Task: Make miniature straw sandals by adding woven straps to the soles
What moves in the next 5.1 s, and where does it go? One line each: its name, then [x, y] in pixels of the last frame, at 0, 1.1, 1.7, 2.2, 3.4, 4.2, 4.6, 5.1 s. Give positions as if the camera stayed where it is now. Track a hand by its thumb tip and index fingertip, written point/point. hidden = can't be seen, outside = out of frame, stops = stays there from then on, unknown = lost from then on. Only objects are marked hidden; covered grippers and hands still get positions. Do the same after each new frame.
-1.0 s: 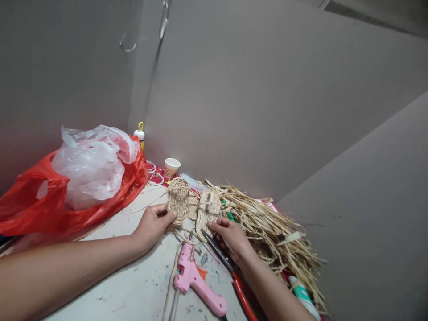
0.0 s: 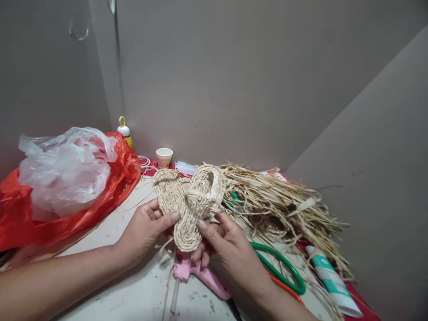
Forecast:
woven straw sandal sole with toe strap: [170, 193] [158, 191] [161, 193] [173, 198] [191, 211] [158, 183] [149, 182] [148, 183]
finished miniature straw sandal: [199, 206] [180, 205] [218, 184] [193, 185] stops
flat knotted straw strip: hidden hidden [208, 216] [185, 243] stops
left hand: [180, 214]/[179, 208] [176, 209]/[172, 211] [170, 204]/[164, 209] [178, 215]/[175, 217] [179, 217]/[176, 230] [160, 190]/[154, 198] [154, 187]/[151, 190] [153, 192]/[151, 186]
right hand: [198, 220]/[196, 218] [186, 232]/[182, 239] [223, 197]/[229, 202] [199, 217]/[198, 214] [192, 222]/[198, 243] [211, 205]/[207, 214] [206, 195]/[203, 198] [185, 212]/[187, 214]

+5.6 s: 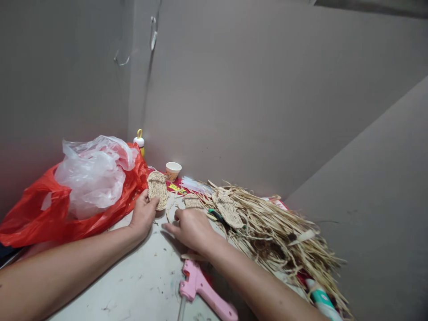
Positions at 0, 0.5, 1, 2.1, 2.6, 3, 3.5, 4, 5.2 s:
woven straw sandal sole with toe strap: [157, 189] [166, 200] [179, 239] hidden [177, 241] [177, 241] [177, 241] [177, 241] [183, 198]
short twisted straw cord: [169, 217] hidden hidden [204, 166] [298, 252] hidden hidden hidden hidden
left hand: [162, 198]/[160, 194] [169, 208]/[168, 205] [180, 235]/[171, 238] [201, 240]/[196, 237] [180, 225]/[182, 227] [171, 220]/[174, 224] [201, 250]/[197, 246] [184, 214]/[174, 220] [181, 206]/[176, 198]
right hand: [169, 224]/[177, 225] [228, 209]/[226, 209] [272, 207]/[264, 214] [225, 188]/[219, 196] [273, 248]/[292, 241] unknown

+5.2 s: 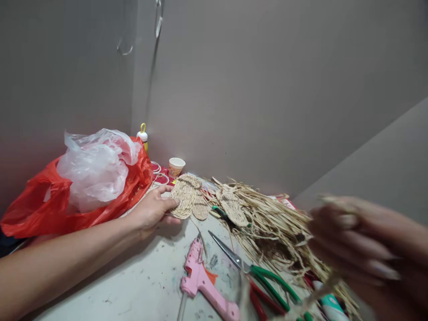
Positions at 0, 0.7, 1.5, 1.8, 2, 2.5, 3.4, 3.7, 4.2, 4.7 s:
woven straw sandal sole with toe strap: [185, 195] [202, 215] [200, 221] [200, 221] [202, 217] [195, 201] [196, 204] [195, 206] [198, 212] [200, 216]
long twisted straw cord: [320, 292] [229, 278] [199, 223] [199, 222] [205, 253] [199, 224] [201, 221] [201, 222] [200, 225] [200, 236]
left hand: [182, 203]/[178, 195] [204, 231]/[200, 226] [191, 228]/[195, 213] [189, 227]/[195, 220] [189, 221]/[192, 213] [186, 202]/[184, 199] [183, 207]/[187, 206] [182, 208]/[186, 207] [185, 216]/[189, 214] [188, 219]/[189, 217]
right hand: [317, 208]/[322, 237] [202, 222]/[204, 245] [198, 217]/[199, 240] [197, 218]/[197, 240] [196, 223]/[195, 237] [202, 227]/[201, 233] [207, 227]/[207, 232] [208, 225]/[207, 228] [205, 229]/[210, 235] [204, 235]/[212, 244]

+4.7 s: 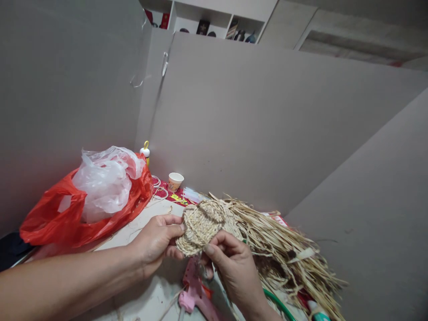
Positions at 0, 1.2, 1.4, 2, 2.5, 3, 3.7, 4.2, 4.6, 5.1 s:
woven straw sandal sole with toe strap: [200, 226] [198, 225] [188, 218] [176, 244] [175, 244] stops
scissors with red and green handles: [274, 300] [274, 300] [274, 300] [274, 300] [274, 300] [242, 286] [270, 295] [225, 264] [222, 273] [220, 277]
long twisted straw cord: [199, 245] [204, 241] [205, 253] [217, 271] [233, 306] [190, 202] [196, 195] [206, 203] [198, 232] [204, 239]
left hand: [189, 229]/[189, 227] [188, 226]/[189, 224] [180, 220]/[178, 219] [171, 237]/[165, 234] [194, 250]/[195, 259] [179, 209]/[176, 212] [178, 207]/[175, 212] [186, 214]/[183, 220] [199, 233]/[192, 236] [203, 241]/[197, 243]
right hand: [203, 244]/[211, 253] [203, 241]/[207, 254] [196, 236]/[199, 246] [199, 242]/[202, 254] [196, 253]/[199, 267] [275, 312]/[260, 289] [272, 318]/[277, 318] [222, 288]/[222, 273] [219, 294]/[222, 293] [215, 299]/[230, 313]

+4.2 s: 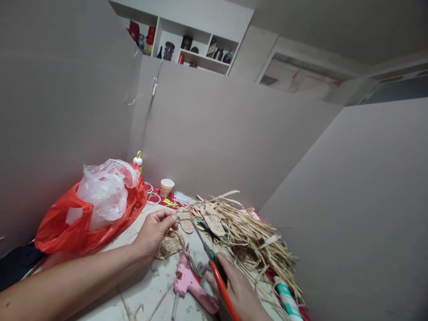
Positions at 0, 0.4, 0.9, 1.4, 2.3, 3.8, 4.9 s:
woven straw sandal sole with toe strap: [171, 244] [171, 244] [171, 244] [171, 244] [171, 244] [171, 248] [182, 222]
scissors with red and green handles: [211, 254] [209, 260] [208, 262] [209, 263] [229, 250] [243, 273] [243, 273]
long twisted straw cord: [194, 206] [189, 230] [194, 234] [194, 236] [199, 237] [199, 237] [207, 231]
left hand: [179, 216]/[177, 221] [190, 230]/[185, 234] [193, 236]/[189, 238] [194, 237]/[190, 239] [174, 210]/[175, 209] [161, 244]/[163, 238] [176, 221]/[175, 219]
right hand: [209, 273]/[210, 262] [207, 277]/[210, 277] [204, 281]/[215, 289] [206, 284]/[219, 292] [235, 262]/[243, 273] [208, 279]/[204, 273] [228, 233]/[229, 238]

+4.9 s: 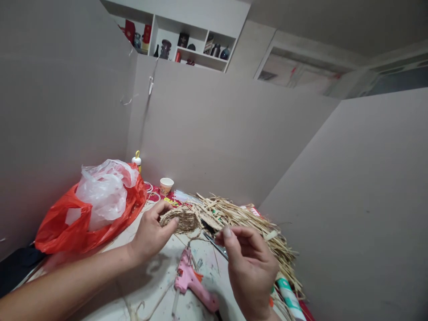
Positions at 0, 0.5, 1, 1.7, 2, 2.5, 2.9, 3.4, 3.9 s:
woven straw sandal sole with toe strap: [179, 220] [180, 216] [180, 216] [181, 216] [181, 219] [183, 225] [185, 228] stops
long twisted straw cord: [204, 228] [201, 227] [193, 221] [178, 224] [177, 228] [180, 234] stops
left hand: [174, 219]/[173, 217] [174, 219]/[172, 200] [174, 216]/[175, 207] [176, 214]/[169, 208] [178, 220]/[171, 212] [178, 224]/[173, 217] [180, 229]/[175, 220] [178, 230]/[173, 223] [176, 230]/[169, 224]
right hand: [225, 230]/[226, 234] [213, 236]/[213, 240] [207, 241]/[207, 245] [184, 241]/[185, 248] [187, 244]/[185, 250] [192, 252]/[189, 254] [192, 254]/[190, 255] [196, 252]/[192, 250] [196, 254]/[189, 251]

